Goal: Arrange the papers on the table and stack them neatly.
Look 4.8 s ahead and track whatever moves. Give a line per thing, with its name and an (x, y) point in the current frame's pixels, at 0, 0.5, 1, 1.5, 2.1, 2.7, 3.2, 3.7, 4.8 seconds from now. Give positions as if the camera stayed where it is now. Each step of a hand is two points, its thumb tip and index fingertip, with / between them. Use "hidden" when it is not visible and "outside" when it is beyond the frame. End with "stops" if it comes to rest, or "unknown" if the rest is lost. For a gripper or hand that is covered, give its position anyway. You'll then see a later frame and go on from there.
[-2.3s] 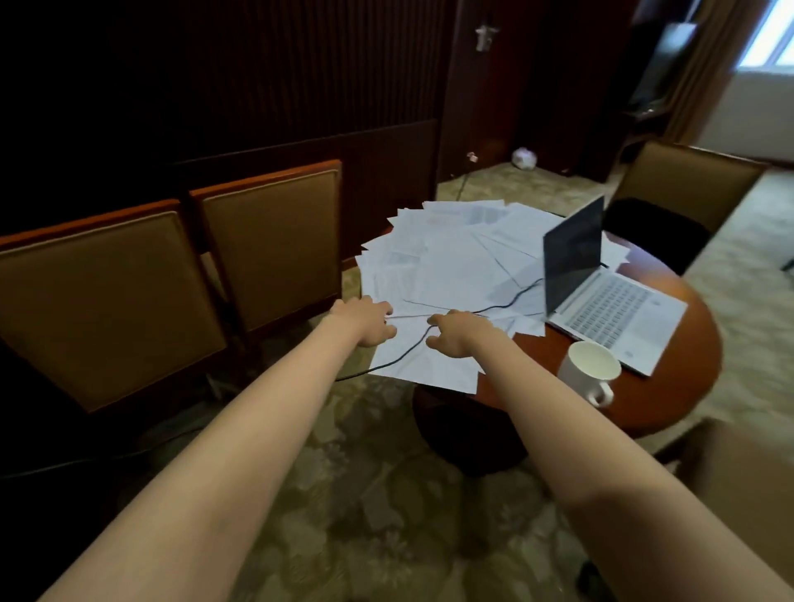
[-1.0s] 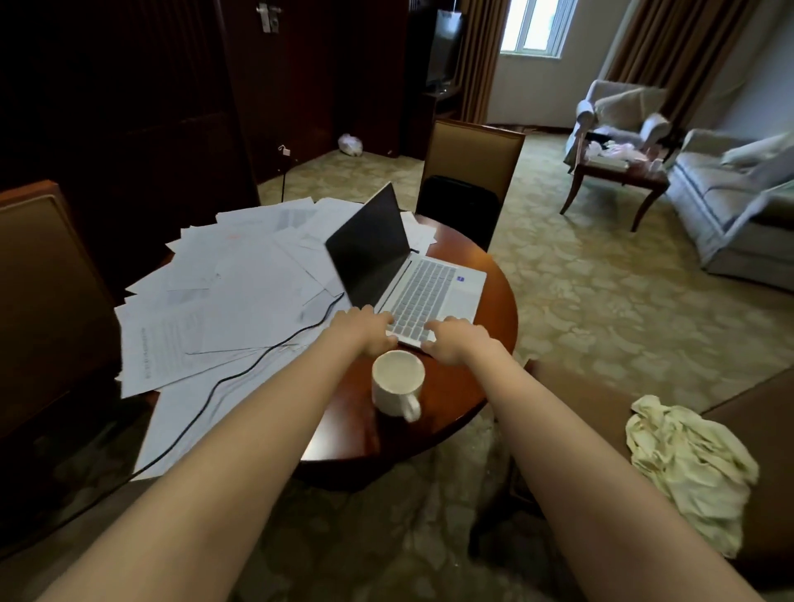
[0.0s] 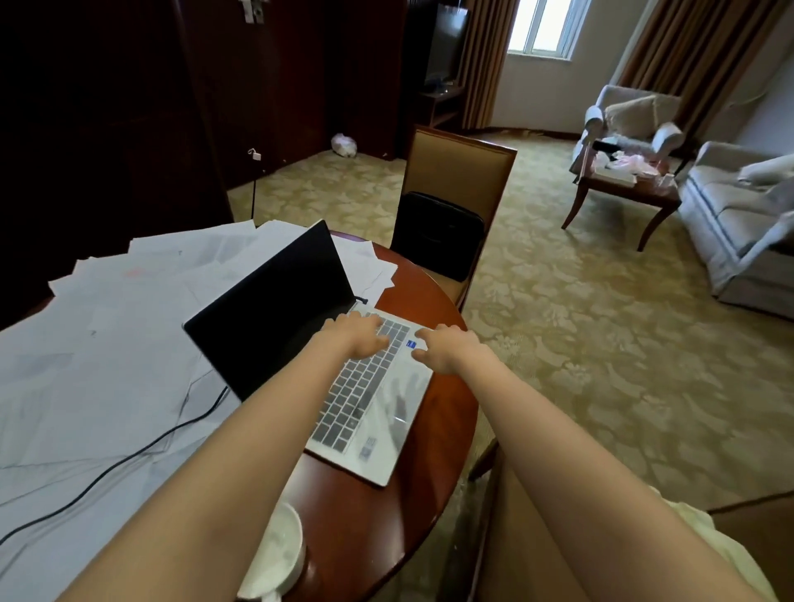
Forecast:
stack of white printed forms: hidden hidden (298, 231) (298, 231) (298, 231) (298, 231) (298, 231) (298, 231) (297, 252)
left hand: (385, 334)/(377, 316) (391, 304)/(382, 290) (396, 265)/(380, 257) (382, 262)/(367, 253) (380, 259)/(366, 249) (347, 247)/(329, 242) (312, 250)/(287, 248) (286, 251)/(262, 259) (273, 270)/(254, 284)
right hand: (413, 347)/(418, 329) (414, 311)/(416, 296) (411, 272)/(405, 264) (388, 264)/(381, 257) (385, 251)/(376, 245) (364, 237)/(350, 232) (315, 242)/(302, 240) (275, 247)/(257, 245) (254, 255)/(231, 249)

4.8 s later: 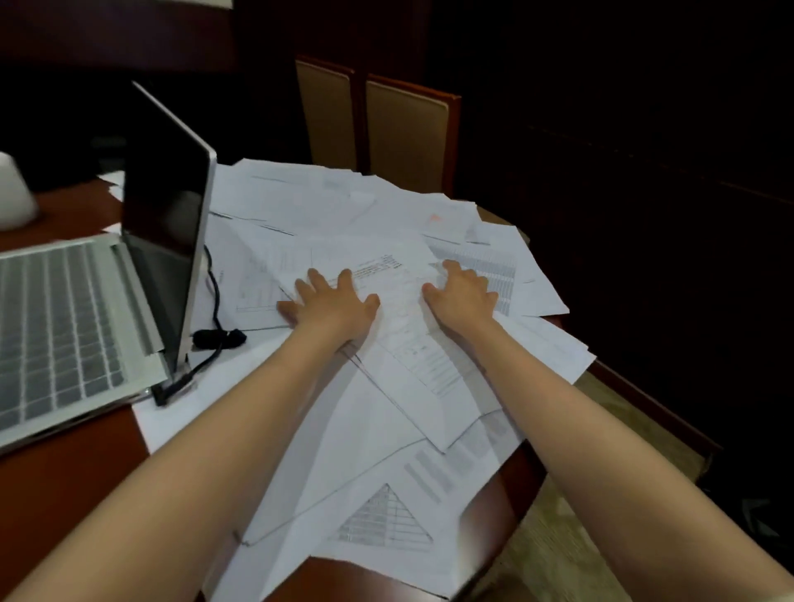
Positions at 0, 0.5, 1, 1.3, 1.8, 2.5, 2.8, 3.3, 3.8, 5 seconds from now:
stack of white printed forms: (403, 325) (413, 345) (393, 272) (364, 248) (365, 269) (356, 271) (345, 277) (384, 240) (432, 166) (413, 209)
left hand: (371, 292)/(341, 265) (358, 285)/(318, 257) (332, 250)/(305, 231) (340, 252)/(311, 241) (338, 270)/(314, 254) (328, 273)/(303, 257) (325, 284)/(303, 273) (312, 257)/(251, 237) (299, 183)/(297, 172) (306, 212)/(293, 195)
right hand: (427, 282)/(446, 263) (441, 297)/(457, 293) (428, 259)/(434, 253) (372, 267)/(373, 263) (409, 252)/(414, 259) (424, 272)/(433, 270) (400, 273)/(412, 274) (457, 241)/(458, 239) (505, 198)/(501, 193) (475, 208)/(487, 196)

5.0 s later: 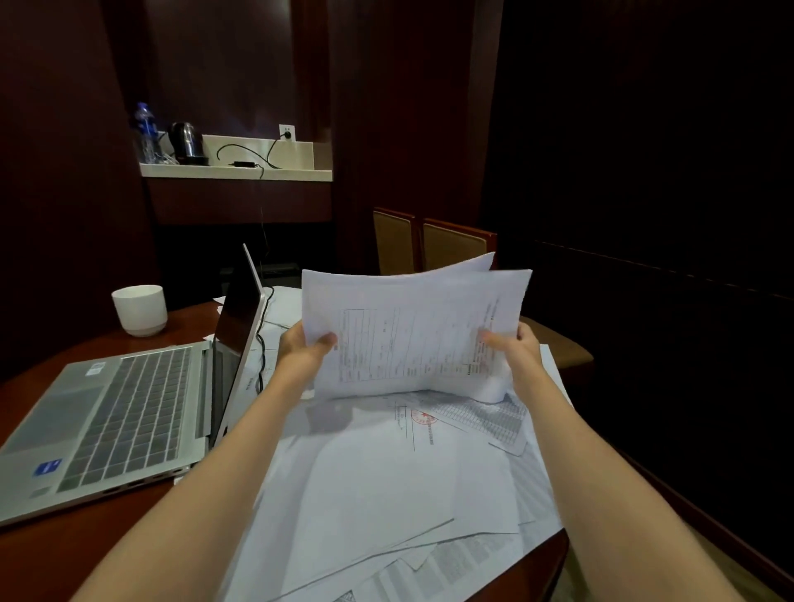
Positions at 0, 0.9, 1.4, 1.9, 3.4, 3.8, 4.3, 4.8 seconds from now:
stack of white printed forms: (412, 333) (412, 331) (458, 350) (456, 385) (464, 397) (464, 383) (422, 407) (410, 408)
blank white sheet: (366, 490) (366, 490) (366, 490) (347, 506) (462, 393) (465, 379) hidden hidden
left hand: (332, 332)/(326, 319) (347, 376)/(322, 354) (352, 424)/(386, 403) (380, 422)/(395, 435) (393, 367)/(389, 364) (432, 403)/(433, 400) (356, 398)/(345, 397) (354, 377)/(354, 378)
right hand: (480, 330)/(495, 320) (484, 333)/(482, 329) (516, 372)/(519, 373) (520, 402)/(535, 400) (545, 405)/(549, 398) (541, 402)/(548, 405) (489, 390)/(493, 395) (456, 383)/(473, 393)

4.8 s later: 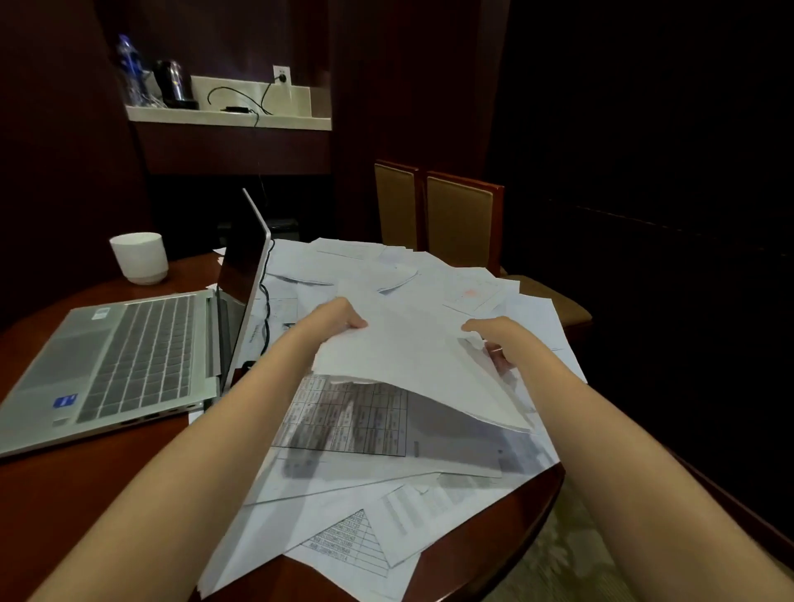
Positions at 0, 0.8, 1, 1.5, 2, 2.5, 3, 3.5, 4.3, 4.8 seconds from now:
stack of white printed forms: (416, 354) (417, 299) (408, 284) (403, 295) (409, 291) (417, 247) (415, 253) (417, 216) (428, 299) (422, 295)
left hand: (361, 322)/(360, 325) (353, 263)/(355, 263) (341, 249)/(341, 256) (326, 261)/(326, 264) (353, 278)/(341, 234) (368, 238)/(346, 210) (368, 221)/(360, 214) (362, 238)/(355, 238) (356, 274)/(336, 260) (341, 261)/(307, 245)
right hand: (461, 330)/(478, 341) (460, 284)/(459, 298) (458, 267)/(454, 279) (457, 265)/(454, 278) (466, 261)/(475, 255) (469, 244)/(477, 228) (464, 247)/(488, 232) (479, 290)/(479, 287) (499, 280)/(511, 272) (498, 276)/(511, 263)

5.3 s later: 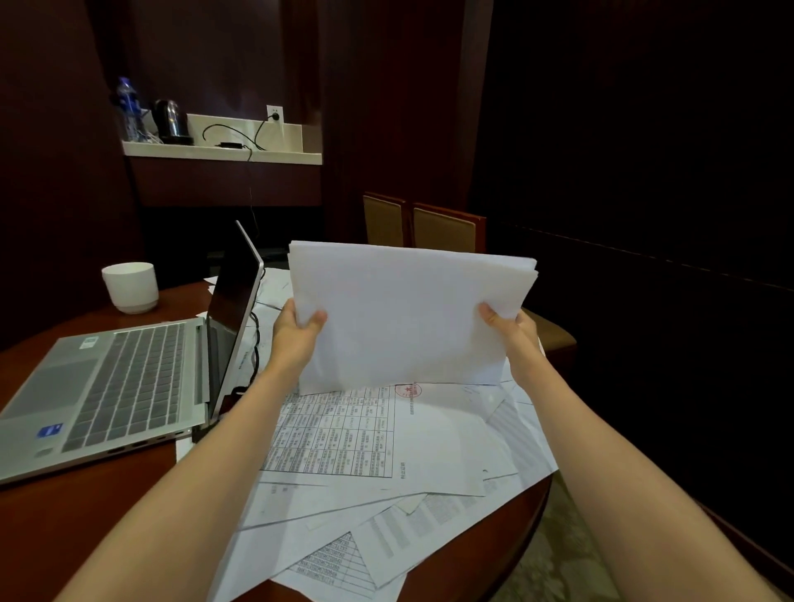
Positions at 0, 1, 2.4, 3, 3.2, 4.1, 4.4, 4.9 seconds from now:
stack of white printed forms: (407, 317) (402, 311) (417, 461) (382, 505) stops
blank white sheet: hidden hidden (381, 355) (381, 355) (350, 345) (389, 344) (401, 307) (403, 335)
left hand: (323, 305)/(313, 296) (324, 288)/(316, 282) (393, 373)/(395, 364) (367, 403)/(383, 395) (364, 405)/(381, 396) (391, 360)/(389, 316) (354, 307)/(360, 302) (330, 322)/(317, 318)
right hand: (481, 301)/(486, 300) (476, 328)/(475, 328) (486, 422)/(475, 415) (437, 358)/(442, 354) (420, 351)/(430, 351) (429, 337)/(427, 340) (454, 310)/(457, 319) (477, 311)/(476, 317)

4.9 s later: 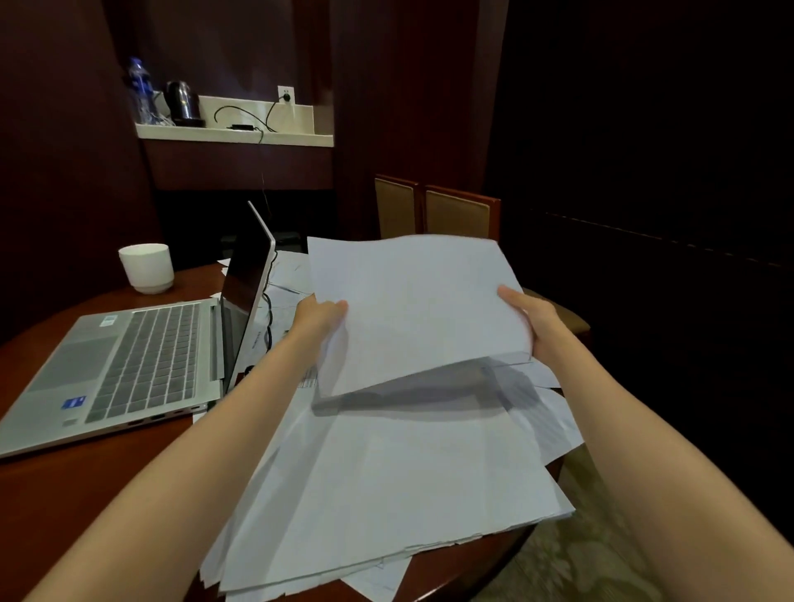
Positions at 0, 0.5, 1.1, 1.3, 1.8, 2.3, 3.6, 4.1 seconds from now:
blank white sheet: (416, 310) (422, 348) (413, 456) (405, 470) (391, 487) (394, 473) stops
papers with printed table and red stamp: (346, 369) (346, 369) (346, 369) (346, 369) (346, 369) (352, 369) (429, 294) (438, 296)
left hand: (341, 302)/(329, 298) (349, 303)/(361, 244) (378, 367)/(391, 369) (375, 388)/(389, 378) (401, 421)/(383, 394) (385, 406)/(399, 391) (359, 282)/(346, 270) (346, 285)/(342, 279)
right hand: (490, 293)/(489, 300) (491, 340)/(488, 331) (487, 363)/(478, 360) (485, 386)/(504, 393) (485, 369)/(489, 370) (433, 363)/(440, 369) (517, 278)/(519, 267) (532, 289)/(514, 279)

